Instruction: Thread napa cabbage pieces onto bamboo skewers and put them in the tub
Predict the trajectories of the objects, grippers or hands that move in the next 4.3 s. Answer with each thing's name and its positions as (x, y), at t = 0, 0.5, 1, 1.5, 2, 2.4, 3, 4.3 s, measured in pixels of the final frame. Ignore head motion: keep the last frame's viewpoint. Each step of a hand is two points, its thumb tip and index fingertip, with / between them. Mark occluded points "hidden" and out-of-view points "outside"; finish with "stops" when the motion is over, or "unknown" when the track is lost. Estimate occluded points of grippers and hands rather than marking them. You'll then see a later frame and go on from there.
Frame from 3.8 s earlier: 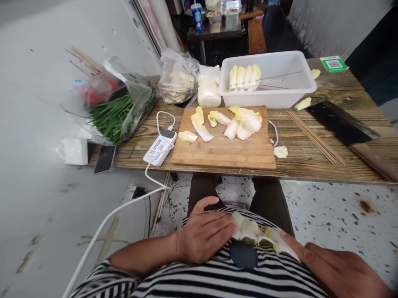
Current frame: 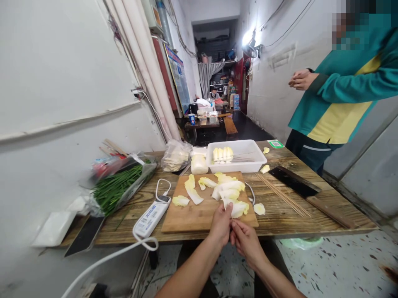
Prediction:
bamboo skewer with cabbage pieces: (233, 199) (234, 201) (234, 203) (235, 203) (234, 205) (232, 206) (231, 209) (235, 210)
right hand: (231, 221)/(226, 226) (231, 219)/(228, 228) (232, 223)/(226, 228) (231, 223)/(227, 229) (230, 222)/(226, 229) (233, 227)/(228, 231) (243, 222)/(237, 208) (242, 200)/(241, 199)

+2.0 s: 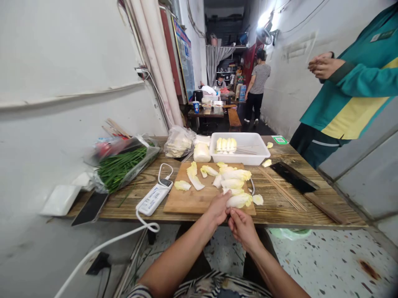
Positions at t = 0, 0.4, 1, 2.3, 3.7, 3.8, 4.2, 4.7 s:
bamboo skewer with cabbage pieces: (236, 193) (234, 194) (233, 196) (236, 198) (226, 195) (226, 195) (218, 194) (216, 194)
napa cabbage leaf: hidden hidden hidden (236, 179) (201, 172) (201, 171) (195, 172) (195, 172)
left hand: (234, 189)/(235, 190) (231, 187)/(234, 189) (234, 189)/(235, 188) (239, 193)/(238, 189) (201, 173)/(198, 170) (201, 174)/(196, 169) (209, 183)/(207, 181) (208, 181)/(204, 179)
right hand: (230, 208)/(225, 214) (233, 212)/(227, 216) (242, 209)/(238, 196) (243, 189)/(243, 188) (244, 226)/(236, 226) (244, 225)/(236, 224) (223, 222)/(218, 224) (216, 212)/(213, 219)

